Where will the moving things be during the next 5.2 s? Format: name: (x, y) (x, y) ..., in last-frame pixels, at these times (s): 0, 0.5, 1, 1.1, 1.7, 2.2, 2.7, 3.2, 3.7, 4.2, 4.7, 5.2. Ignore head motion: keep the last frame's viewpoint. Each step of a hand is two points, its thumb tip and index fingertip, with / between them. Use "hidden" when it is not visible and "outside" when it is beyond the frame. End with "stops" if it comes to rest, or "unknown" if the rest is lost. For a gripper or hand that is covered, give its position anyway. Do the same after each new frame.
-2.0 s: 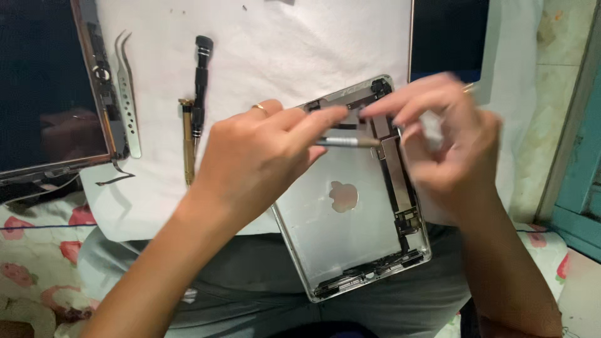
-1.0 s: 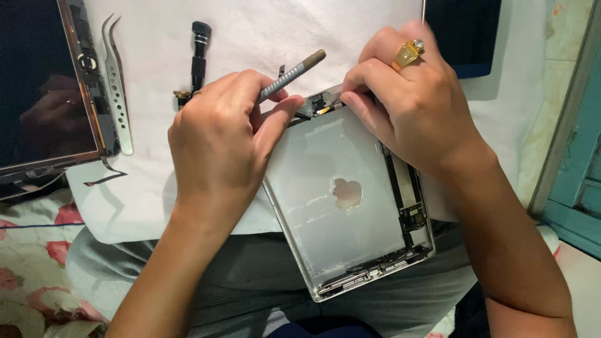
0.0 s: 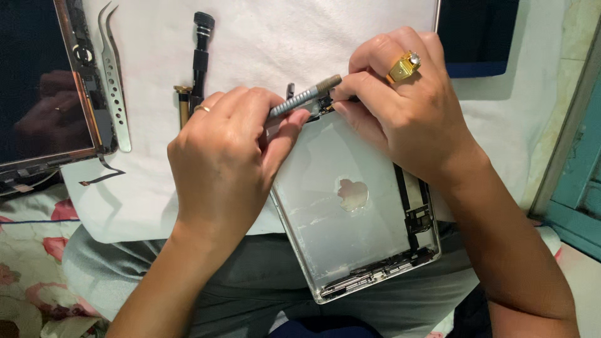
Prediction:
gray metal pry tool: (282, 109) (295, 116) (319, 153) (318, 155) (315, 151) (312, 152) (312, 151) (311, 153) (288, 163) stops
long black flex cable with headphone jack: (310, 117) (300, 99) (302, 121) (302, 121) (303, 120) (303, 120) (304, 119) (306, 119) (297, 124) stops
left hand: (302, 113)/(277, 123) (312, 124)/(284, 117) (289, 107)/(305, 137) (282, 116)/(316, 121) (282, 120)/(314, 124) (273, 119)/(310, 126) (278, 120)/(305, 130) (264, 121)/(299, 138) (238, 135)/(259, 179) (233, 148)/(253, 186) (245, 150)/(259, 188) (235, 152)/(256, 194)
right hand: (337, 90)/(349, 97) (330, 90)/(358, 96) (333, 88)/(347, 104) (332, 86)/(350, 103) (339, 77)/(350, 93) (341, 93)/(355, 104) (342, 90)/(355, 98) (347, 104)/(357, 95) (306, 108)/(342, 105) (329, 93)/(338, 106) (327, 110)/(332, 104) (335, 97)/(337, 101)

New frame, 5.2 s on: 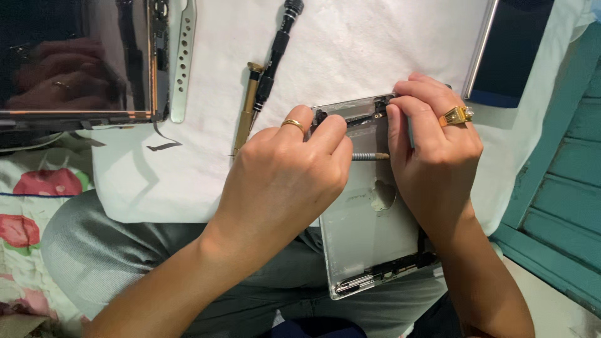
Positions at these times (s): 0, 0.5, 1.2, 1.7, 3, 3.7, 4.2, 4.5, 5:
small camera module with gold-patched flex cable: (381, 108) (379, 110) (385, 111) (387, 108) (389, 106) (395, 106) (388, 107) stops
long black flex cable with headphone jack: (355, 120) (353, 121) (358, 119) (361, 119) (368, 119) (369, 118) (363, 120) (357, 121) (358, 123)
left hand: (295, 141)/(312, 184) (296, 143)/(311, 184) (292, 138)/(313, 182) (296, 134)/(315, 179) (296, 130)/(320, 169) (295, 129)/(320, 170) (302, 130)/(316, 177) (292, 137)/(311, 179) (289, 134)/(311, 174)
right hand: (400, 104)/(395, 108) (395, 104)/(394, 108) (390, 113)/(401, 105) (400, 90)/(408, 103) (402, 85)/(411, 95) (409, 97)/(413, 103) (384, 122)/(393, 97) (368, 107)/(398, 108) (382, 106)/(401, 111)

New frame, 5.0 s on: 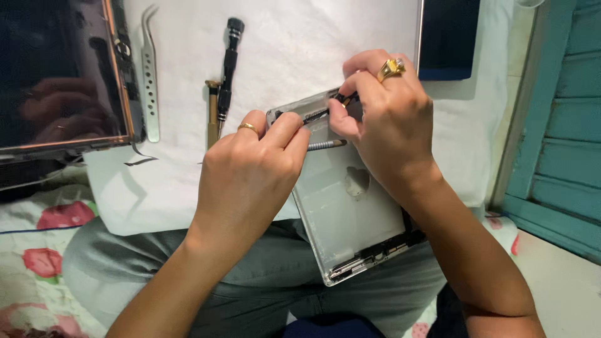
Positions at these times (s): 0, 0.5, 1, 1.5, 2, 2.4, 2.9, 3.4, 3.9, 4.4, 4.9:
gray metal pry tool: (310, 146) (312, 147) (316, 147) (314, 152) (311, 184) (311, 154) (267, 125) (224, 127) (191, 133) (195, 139) (211, 137)
small camera module with gold-patched flex cable: (342, 98) (344, 99) (346, 97) (376, 82) (403, 114) (371, 112) (345, 114) (343, 49) (319, 20) (318, 24) (309, 17)
left hand: (255, 137)/(280, 168) (263, 136)/(283, 166) (266, 142)/(287, 175) (267, 142)/(286, 173) (325, 141)/(317, 164) (359, 134)/(366, 126) (327, 120)/(326, 134) (278, 99)/(276, 111) (242, 98)/(244, 111) (245, 104)/(247, 117) (261, 104)/(261, 112)
right hand: (339, 98)/(354, 100) (344, 103)/(353, 100) (343, 99)/(354, 99) (376, 91)/(380, 90) (422, 96)/(394, 118) (371, 117)/(358, 122) (353, 134)/(348, 127) (359, 61)/(353, 77) (326, 23)/(339, 52) (327, 46)/(346, 13) (315, 42)/(330, 23)

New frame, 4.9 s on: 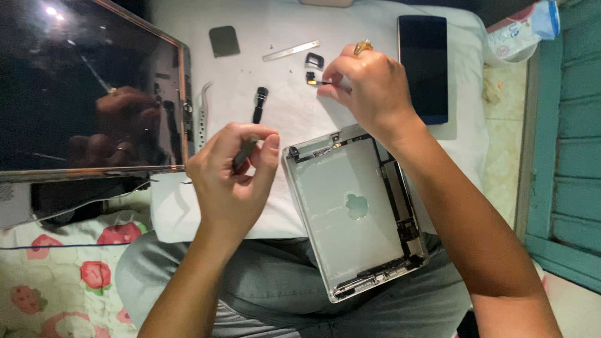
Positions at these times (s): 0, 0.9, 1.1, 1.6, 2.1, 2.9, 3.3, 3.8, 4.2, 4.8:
gray metal pry tool: (240, 160) (292, 155) (292, 155) (299, 150) (297, 156) (301, 174) (289, 176) (282, 178) (235, 202) (245, 201)
long black flex cable with headphone jack: (314, 153) (314, 153) (314, 153) (314, 153) (341, 139) (334, 149) (353, 48) (349, 46) (346, 44) hidden
left hand: (273, 138)/(273, 145) (298, 164)/(288, 149) (300, 159)/(290, 147) (309, 157)/(298, 139) (303, 160)/(292, 151) (293, 139)/(308, 150) (288, 143)/(296, 144) (287, 147)/(291, 142) (260, 173)/(271, 150) (269, 173)/(280, 155)
right hand: (320, 98)/(330, 84) (353, 149)/(355, 136) (349, 150)/(351, 141) (353, 141)/(358, 135) (349, 131)/(365, 148) (350, 153)/(343, 157) (378, 57)/(372, 58) (379, 49)/(373, 52) (351, 137)/(358, 133) (340, 138)/(345, 146)

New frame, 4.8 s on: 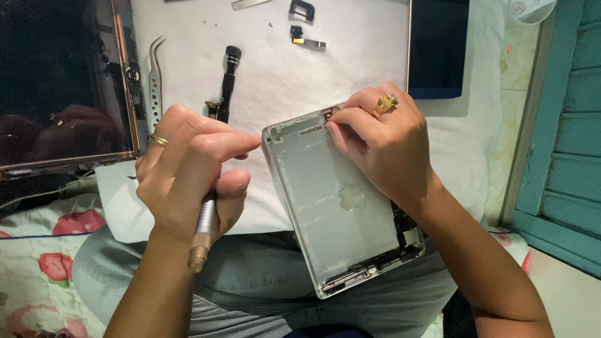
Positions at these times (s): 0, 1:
gray metal pry tool: (206, 216) (252, 130)
left hand: (237, 180)/(255, 146) (257, 149)/(249, 100)
right hand: (333, 116)/(340, 127) (401, 250)/(385, 244)

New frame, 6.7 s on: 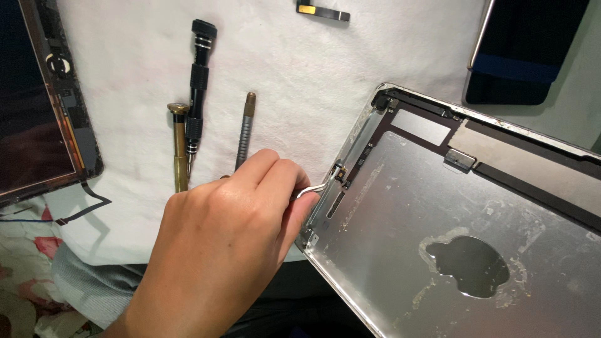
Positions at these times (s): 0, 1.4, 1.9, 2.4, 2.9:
silver iPad rear housing: hidden hidden hidden (459, 243) (431, 253)
curved silver tweezers: (300, 194) (312, 213) (319, 215) (155, 128) (144, 142)
left hand: (313, 197)/(283, 206) (317, 215)/(303, 214) (326, 217)/(311, 216) (144, 160)/(146, 118) (213, 196)/(194, 191)

